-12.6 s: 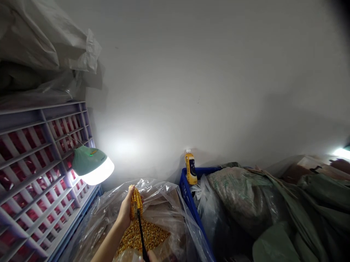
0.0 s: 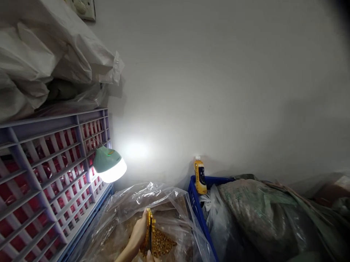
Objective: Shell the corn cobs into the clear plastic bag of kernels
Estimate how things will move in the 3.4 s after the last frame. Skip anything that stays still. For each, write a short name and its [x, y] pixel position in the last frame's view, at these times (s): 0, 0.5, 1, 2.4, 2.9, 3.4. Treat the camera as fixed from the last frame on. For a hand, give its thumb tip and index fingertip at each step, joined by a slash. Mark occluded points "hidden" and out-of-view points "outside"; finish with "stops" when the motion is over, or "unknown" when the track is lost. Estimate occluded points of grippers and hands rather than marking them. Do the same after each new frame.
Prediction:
yellow corn cob: [150, 226] [147, 237] [144, 253] [130, 226] [128, 230] [119, 205]
orange-handled metal shelling tool: hidden hidden outside [139, 236] [138, 239] [130, 215]
clear plastic bag of kernels: [150, 233] [150, 233] [150, 233] [150, 233] [150, 233] outside

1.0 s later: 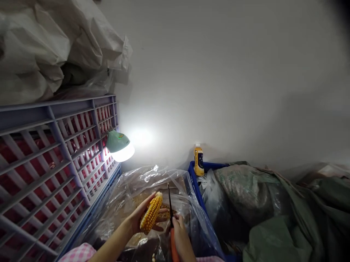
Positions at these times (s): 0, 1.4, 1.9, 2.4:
yellow corn cob: [151, 213] [140, 194] [138, 196] [131, 176]
orange-handled metal shelling tool: [172, 222] [148, 201] [147, 203] [141, 184]
left hand: [155, 195]/[163, 205] [140, 179]/[144, 185] [138, 181]/[142, 187] [131, 162]/[133, 167]
right hand: [169, 215]/[168, 216] [153, 228]/[158, 214] unknown

